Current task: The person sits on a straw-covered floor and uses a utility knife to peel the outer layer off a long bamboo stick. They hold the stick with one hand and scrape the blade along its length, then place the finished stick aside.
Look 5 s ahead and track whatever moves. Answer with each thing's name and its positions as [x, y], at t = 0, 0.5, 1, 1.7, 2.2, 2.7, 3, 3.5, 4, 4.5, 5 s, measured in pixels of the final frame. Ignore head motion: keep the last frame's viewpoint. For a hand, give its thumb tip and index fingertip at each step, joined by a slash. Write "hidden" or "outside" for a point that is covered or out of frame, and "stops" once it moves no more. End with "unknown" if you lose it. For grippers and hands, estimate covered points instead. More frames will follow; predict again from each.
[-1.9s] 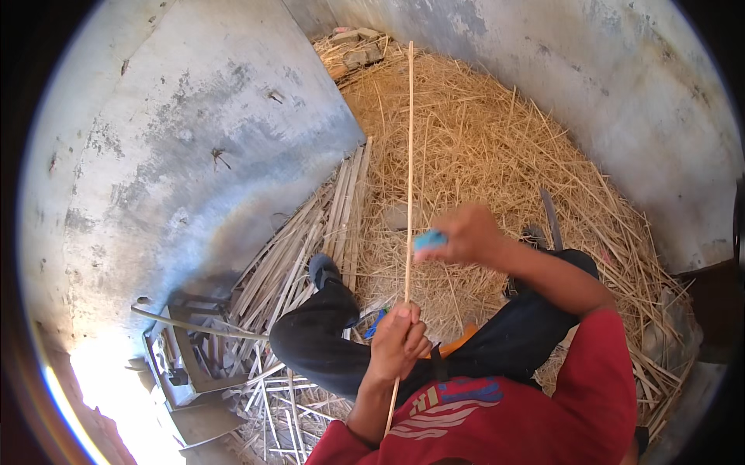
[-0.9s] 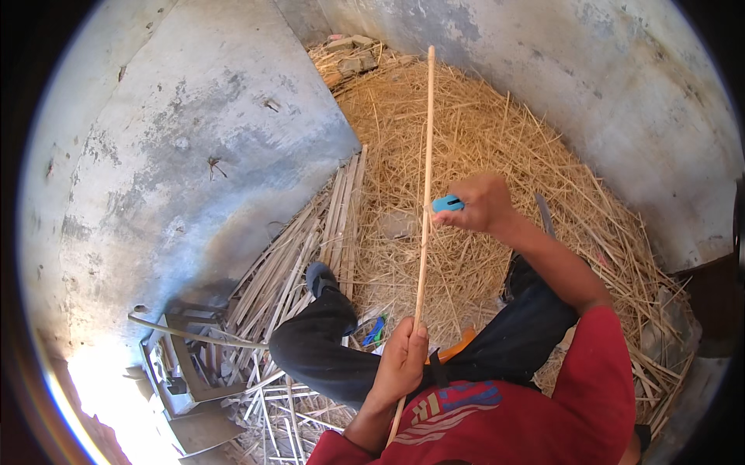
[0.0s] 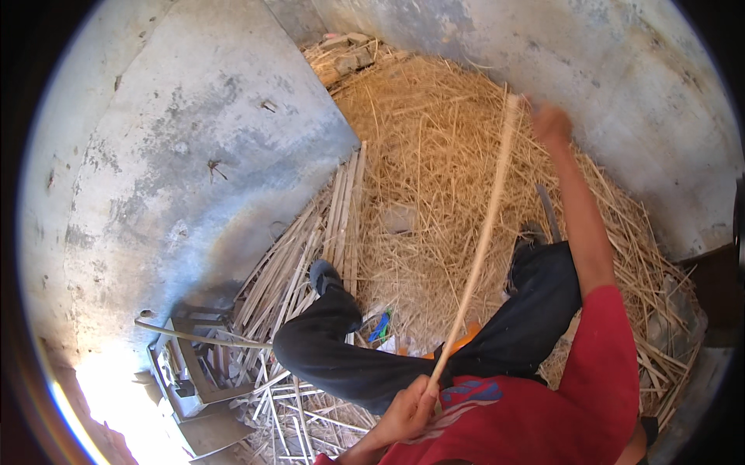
long bamboo stick: [482, 249] [405, 237] [410, 233] [413, 233] [412, 237] [440, 249] [463, 244] [424, 249] [424, 244] [416, 245] [427, 251]
blue utility knife: [540, 116] [453, 215] [430, 270] [435, 239] [434, 234] [468, 168] [498, 133] [504, 139] [444, 232] [434, 262] [451, 205]
left hand: [435, 395]/[435, 401] [408, 305]/[413, 314] [407, 301]/[417, 312] [419, 309]/[423, 318] [420, 317]/[423, 326] [428, 343]/[430, 352] [431, 374]/[432, 380] [412, 349]/[418, 354] [419, 319]/[427, 324] [417, 327]/[419, 332] [429, 336]/[425, 343]
right hand: [537, 105]/[546, 120] [443, 232]/[467, 214] [420, 286]/[448, 255] [423, 248]/[451, 223] [426, 237]/[458, 213] [447, 194]/[476, 179] [480, 143]/[503, 142] [490, 137]/[502, 154] [427, 265]/[460, 237] [426, 272]/[461, 246] [436, 217]/[457, 197]

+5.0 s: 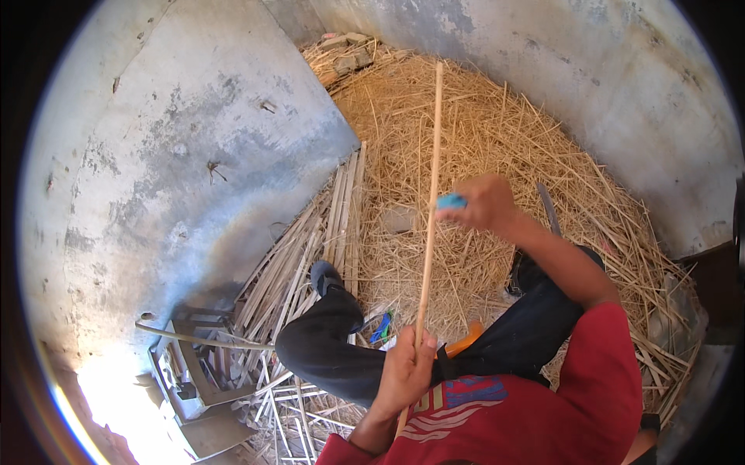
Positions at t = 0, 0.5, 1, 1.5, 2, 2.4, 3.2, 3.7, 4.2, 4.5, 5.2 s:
long bamboo stick: [430, 250] [504, 258] [415, 248] [420, 247] [430, 250] [480, 251] [407, 249] [410, 248] [421, 242] [417, 245] [475, 258]
blue utility knife: [453, 203] [552, 116] [432, 273] [440, 248] [452, 193] [515, 112] [453, 212] [427, 269] [438, 246] [442, 213] [521, 126]
left hand: [432, 336]/[428, 343] [439, 395]/[437, 397] [413, 326]/[410, 301] [420, 329]/[417, 306] [427, 345]/[424, 322] [441, 383]/[441, 356] [403, 319]/[400, 295] [409, 319]/[399, 297] [415, 316]/[409, 296] [413, 322]/[407, 299] [428, 383]/[427, 361]
right hand: [438, 216]/[459, 196] [536, 108]/[545, 121] [426, 294]/[448, 257] [427, 272]/[459, 240] [436, 203]/[469, 195] [495, 116]/[516, 127] [439, 233]/[463, 218] [418, 276]/[451, 251] [426, 271]/[458, 240] [427, 242]/[459, 222] [506, 132]/[527, 134]

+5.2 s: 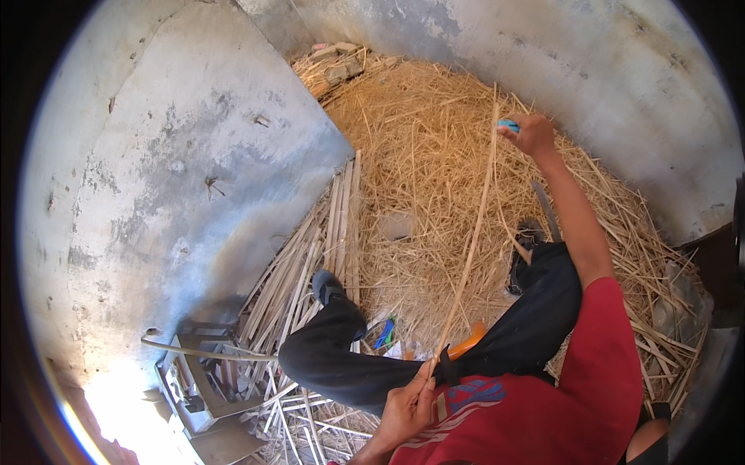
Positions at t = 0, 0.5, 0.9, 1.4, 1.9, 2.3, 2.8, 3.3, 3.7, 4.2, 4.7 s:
long bamboo stick: [470, 258] [457, 274] [403, 258] [436, 248] [443, 248] [414, 313] [392, 255] [399, 249] [411, 245] [405, 243] [439, 240]
blue utility knife: [510, 126] [522, 153] [503, 134] [475, 131] [480, 125] [559, 117] [440, 231] [418, 276] [431, 225] [425, 228] [460, 142]
left hand: [431, 384]/[429, 362] [402, 398]/[405, 381] [393, 361]/[393, 342] [403, 378]/[402, 360] [408, 382]/[405, 365] [393, 403]/[395, 392] [389, 319]/[403, 304] [400, 319]/[405, 300] [409, 326]/[410, 304] [409, 339]/[410, 316] [427, 370]/[431, 351]
right hand: [496, 132]/[517, 132] [509, 153]/[525, 158] [487, 133]/[509, 148] [460, 137]/[479, 137] [470, 131]/[489, 135] [545, 103]/[556, 124] [427, 248]/[450, 229] [410, 285]/[441, 259] [417, 250]/[448, 230] [413, 240]/[446, 210] [450, 152]/[471, 140]

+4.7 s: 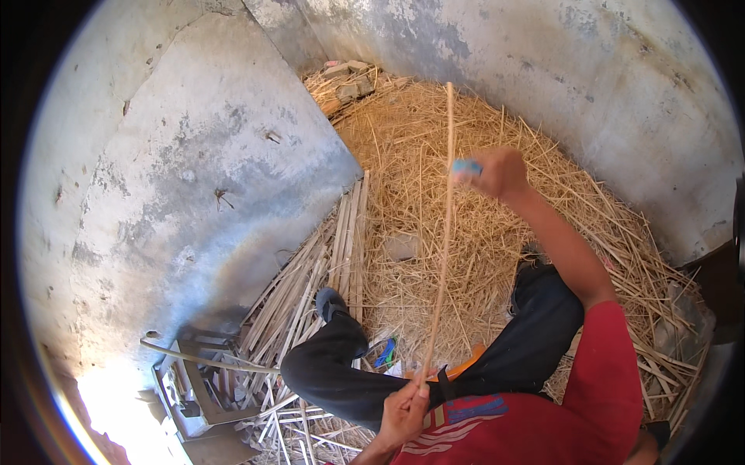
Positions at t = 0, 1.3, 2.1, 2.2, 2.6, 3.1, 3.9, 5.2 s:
long bamboo stick: [443, 265] [412, 273] [443, 277] [447, 279] [495, 283] [409, 261] [431, 271] [413, 317]
blue utility knife: [468, 169] [430, 280] [468, 183] [472, 169] [460, 216] [440, 286] [454, 214] hidden
left hand: [427, 390]/[431, 372] [405, 344]/[420, 330] [428, 371]/[440, 355] [430, 383]/[442, 366] [412, 428]/[425, 413] [398, 324]/[418, 330] [418, 344]/[429, 357] [404, 432]/[409, 443]
right hand: [457, 179]/[478, 167] [420, 294]/[453, 268] [451, 194]/[475, 187] [464, 167]/[485, 171] [552, 129]/[563, 149] [433, 295]/[456, 270] [435, 244]/[466, 230] [535, 134]/[548, 155]

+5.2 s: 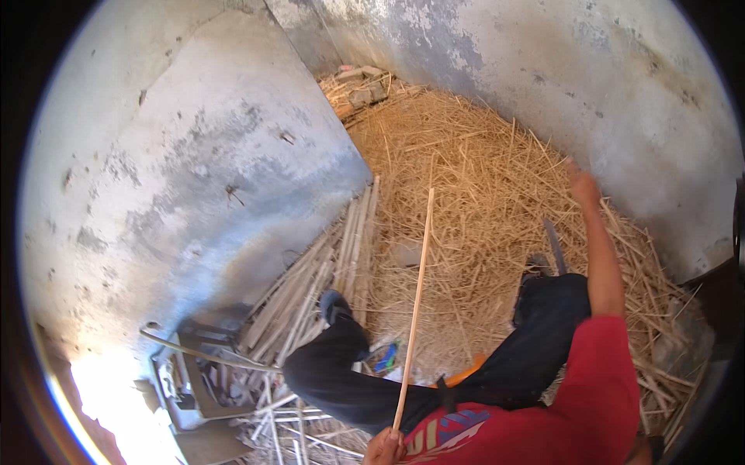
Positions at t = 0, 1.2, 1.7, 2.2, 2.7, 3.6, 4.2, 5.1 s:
long bamboo stick: [416, 312] [414, 279] [440, 276] [422, 286] [397, 261] [427, 262] [480, 294] [419, 266]
blue utility knife: hidden [499, 163] [506, 137] [554, 142] [426, 298] [448, 217] [560, 130] [438, 280]
left hand: [404, 425]/[408, 436] [401, 388]/[410, 399] [411, 395]/[418, 407] [394, 400]/[400, 413] [391, 332]/[403, 347] [411, 344]/[421, 365] [425, 410]/[427, 426] [412, 353]/[418, 370]
right hand: [539, 135]/[551, 156] [479, 159]/[498, 175] [491, 128]/[484, 131] [541, 131]/[541, 137] [418, 312]/[440, 284] [432, 244]/[462, 229] [542, 117]/[550, 129] [428, 290]/[457, 267]

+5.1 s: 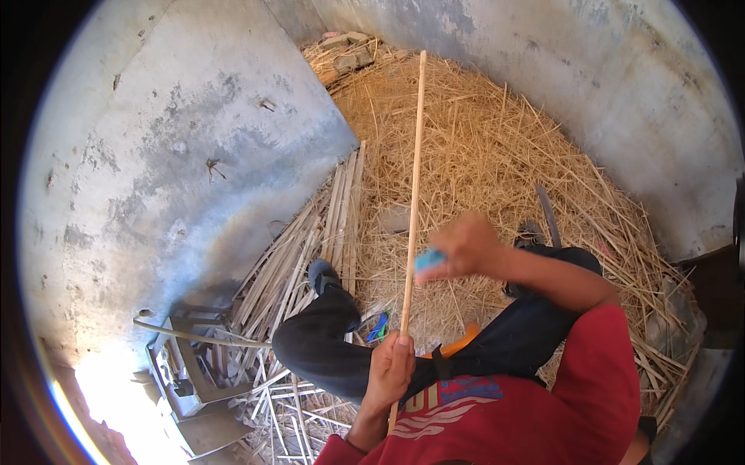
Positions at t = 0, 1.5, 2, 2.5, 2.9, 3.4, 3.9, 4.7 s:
long bamboo stick: [412, 244] [453, 256] [417, 242] [423, 252] [413, 259] [423, 255] [423, 257] [407, 258]
blue utility knife: [432, 259] hidden [446, 218] [445, 219] [432, 241] [443, 198] [447, 179] [430, 224]
left hand: [404, 337]/[411, 355] [411, 396]/[413, 409] [411, 314]/[423, 310] [419, 334]/[421, 321] [411, 336]/[405, 314] [414, 340]/[410, 319] [409, 340]/[420, 328] [397, 331]/[415, 324]
right hand: [422, 270]/[452, 246] [540, 112]/[548, 134] [428, 252]/[463, 230] [432, 231]/[463, 216] [421, 254]/[448, 232] [421, 231]/[452, 215] [424, 207]/[447, 197] [412, 262]/[446, 239]

